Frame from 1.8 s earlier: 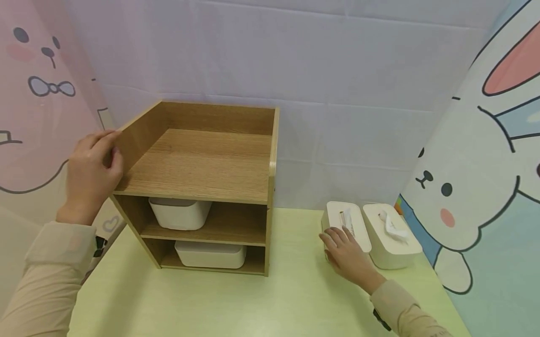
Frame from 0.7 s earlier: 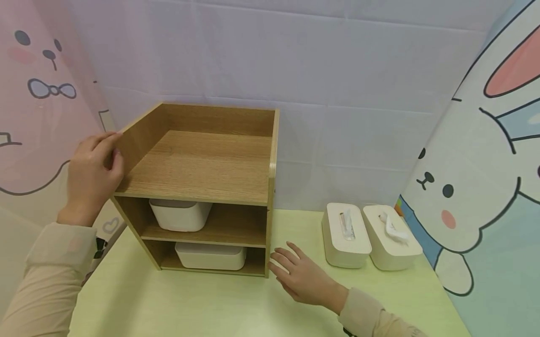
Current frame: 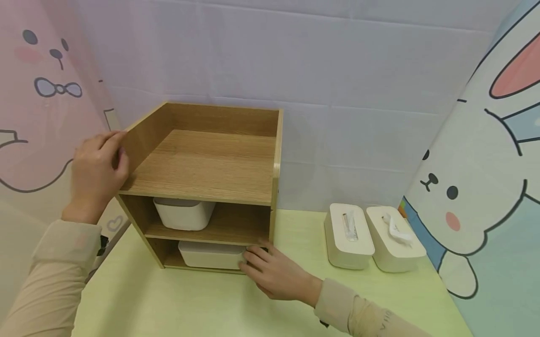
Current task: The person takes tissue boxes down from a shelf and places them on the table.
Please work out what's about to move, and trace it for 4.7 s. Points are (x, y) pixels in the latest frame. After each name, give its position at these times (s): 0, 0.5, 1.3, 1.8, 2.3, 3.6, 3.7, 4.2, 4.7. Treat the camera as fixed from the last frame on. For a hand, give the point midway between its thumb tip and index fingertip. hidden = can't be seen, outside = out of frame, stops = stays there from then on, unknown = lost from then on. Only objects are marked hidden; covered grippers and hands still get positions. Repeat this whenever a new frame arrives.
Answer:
right hand: (244, 269) (221, 248) (192, 216) (182, 211) (179, 209) (185, 215) (184, 215) (183, 215) (190, 220)

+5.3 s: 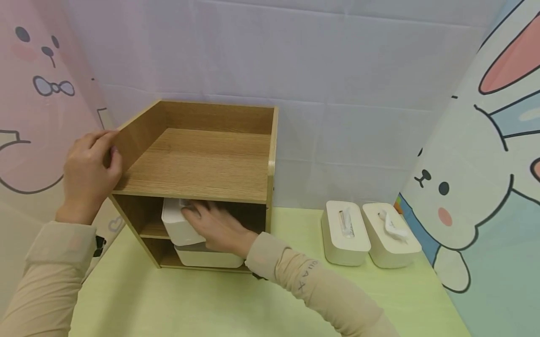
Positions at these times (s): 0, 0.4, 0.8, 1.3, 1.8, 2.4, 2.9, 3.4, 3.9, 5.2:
white tissue box: (188, 219) (193, 222) (197, 224) (202, 227) (207, 232) (212, 239) (222, 244) (235, 247) (243, 255) (283, 287)
right hand: (194, 220) (200, 224) (205, 230) (215, 234) (225, 248) (235, 257) (248, 263) (263, 268) (275, 276) (314, 317)

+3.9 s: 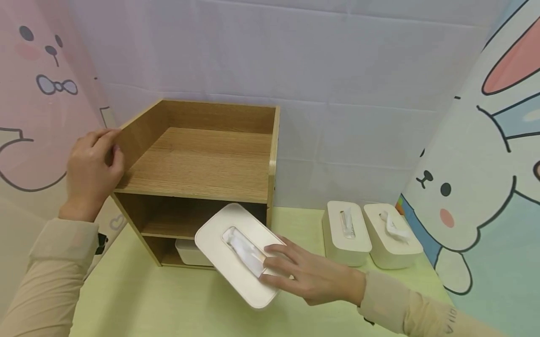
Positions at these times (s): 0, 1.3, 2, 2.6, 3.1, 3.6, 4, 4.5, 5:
white tissue box: (244, 254) (283, 287) (300, 289) (308, 272) (307, 256) (304, 245) (304, 240) (303, 231) (301, 226)
right hand: (275, 276) (314, 317) (329, 334) (328, 292) (319, 275) (312, 262) (309, 257) (304, 249) (301, 244)

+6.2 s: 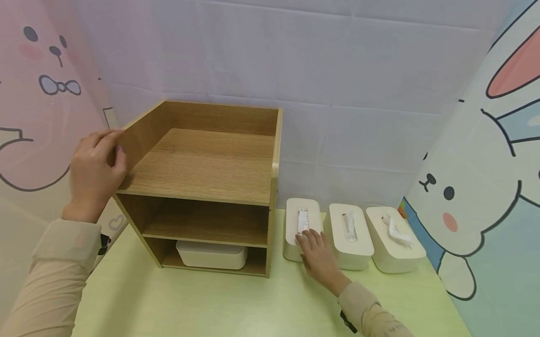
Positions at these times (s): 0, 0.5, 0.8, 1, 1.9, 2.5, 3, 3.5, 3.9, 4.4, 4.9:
right hand: (298, 245) (284, 255) (274, 267) (269, 277) (238, 282) (228, 270) (224, 261) stops

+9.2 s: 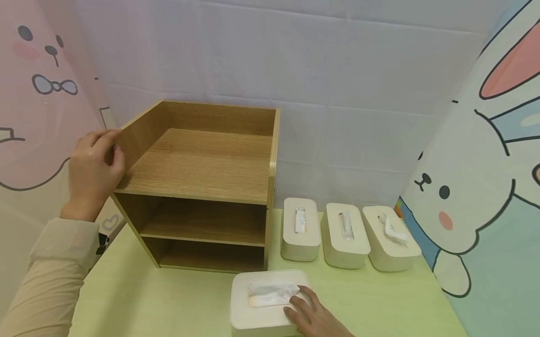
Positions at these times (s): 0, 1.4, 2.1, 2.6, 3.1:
white tissue box: (271, 302) (317, 284) (320, 276) (318, 270) (316, 268)
right hand: (286, 322) (333, 303) (338, 292) (333, 284) (331, 281)

